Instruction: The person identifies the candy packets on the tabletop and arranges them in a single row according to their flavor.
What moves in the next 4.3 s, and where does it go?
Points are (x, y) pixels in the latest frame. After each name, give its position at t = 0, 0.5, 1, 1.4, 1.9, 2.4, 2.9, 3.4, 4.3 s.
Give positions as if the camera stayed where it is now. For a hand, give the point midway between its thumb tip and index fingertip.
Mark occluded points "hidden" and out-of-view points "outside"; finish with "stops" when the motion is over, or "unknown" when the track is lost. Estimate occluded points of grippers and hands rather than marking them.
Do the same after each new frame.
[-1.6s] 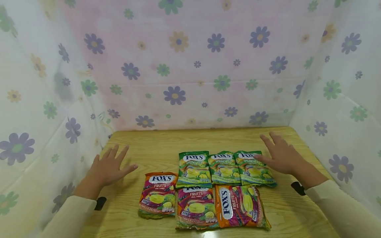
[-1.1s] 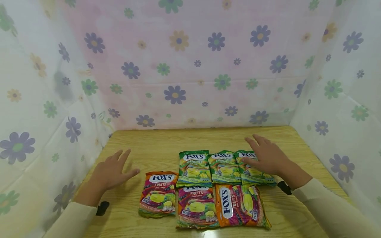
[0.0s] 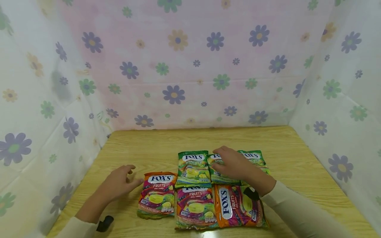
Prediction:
orange-pink Fox's Fruits candy packet: (157, 194) (157, 194) (157, 194) (157, 194) (157, 195) (157, 195) (155, 193) (153, 190) (146, 171)
left hand: (137, 173) (138, 175) (140, 179) (141, 182) (141, 183) (140, 182) (139, 180) (136, 177) (129, 157)
right hand: (208, 159) (192, 168) (178, 179) (171, 188) (170, 188) (169, 186) (167, 183) (166, 178) (159, 162)

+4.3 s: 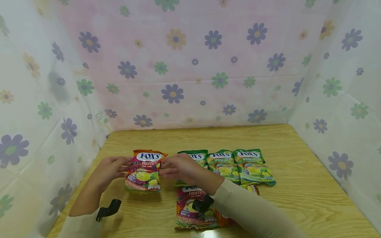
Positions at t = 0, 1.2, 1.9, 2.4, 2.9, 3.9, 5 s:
orange-pink Fox's Fruits candy packet: (145, 171) (133, 153) (131, 153) (133, 155) stops
left hand: (128, 158) (112, 147) (114, 148) (115, 149) stops
right hand: (158, 162) (143, 147) (139, 149) stops

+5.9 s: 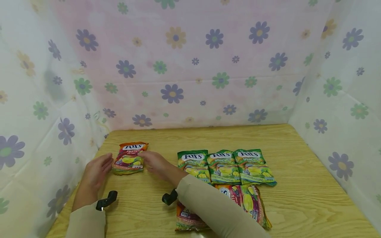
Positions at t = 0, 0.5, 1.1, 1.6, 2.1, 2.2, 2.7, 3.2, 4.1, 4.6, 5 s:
left hand: (108, 151) (109, 148) (114, 147) (126, 148) (137, 151) (140, 152) (154, 159) (159, 167) (166, 181) (166, 189) (168, 191)
right hand: (135, 153) (141, 152) (152, 149) (159, 150) (175, 153) (177, 153) (191, 158) (202, 163) (216, 175) (215, 185) (215, 186)

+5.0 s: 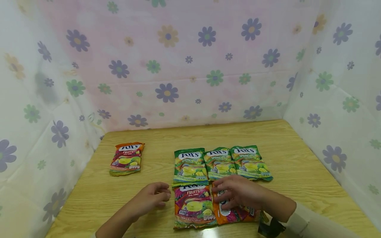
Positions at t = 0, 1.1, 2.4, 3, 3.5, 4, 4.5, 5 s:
orange-pink Fox's Fruits candy packet: (194, 205) (194, 205) (194, 206) (193, 203) (192, 197) (190, 193) (187, 189) (184, 183)
left hand: (166, 190) (171, 193) (172, 193) (170, 189) (169, 184) (166, 180) (163, 176) (160, 170)
right hand: (212, 184) (209, 186) (210, 189) (210, 186) (209, 183) (207, 179) (203, 175) (200, 169)

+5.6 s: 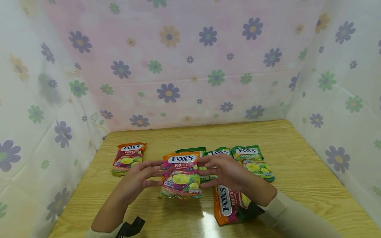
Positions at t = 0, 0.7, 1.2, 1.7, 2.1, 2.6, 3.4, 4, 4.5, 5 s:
orange-pink Fox's Fruits candy packet: (181, 175) (175, 166) (170, 160) (164, 154) (160, 153) (156, 150) (155, 150) (155, 152) stops
left hand: (157, 164) (153, 155) (147, 148) (142, 143) (140, 142) (136, 141) (136, 143) (139, 144) stops
right hand: (197, 163) (191, 155) (186, 148) (180, 144) (175, 141) (171, 139) (167, 136) (165, 138) (164, 140) (164, 141)

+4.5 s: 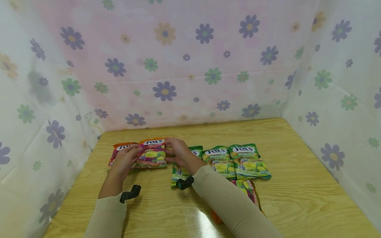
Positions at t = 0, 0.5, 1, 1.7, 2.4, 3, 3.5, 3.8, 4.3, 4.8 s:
left hand: (136, 145) (136, 145) (133, 146) (131, 147) (129, 142) (130, 143) (133, 145) (132, 145) (138, 151) (141, 154)
right hand: (160, 139) (160, 140) (157, 141) (156, 143) (158, 143) (158, 144) (158, 143) (158, 143) (158, 147) (157, 149)

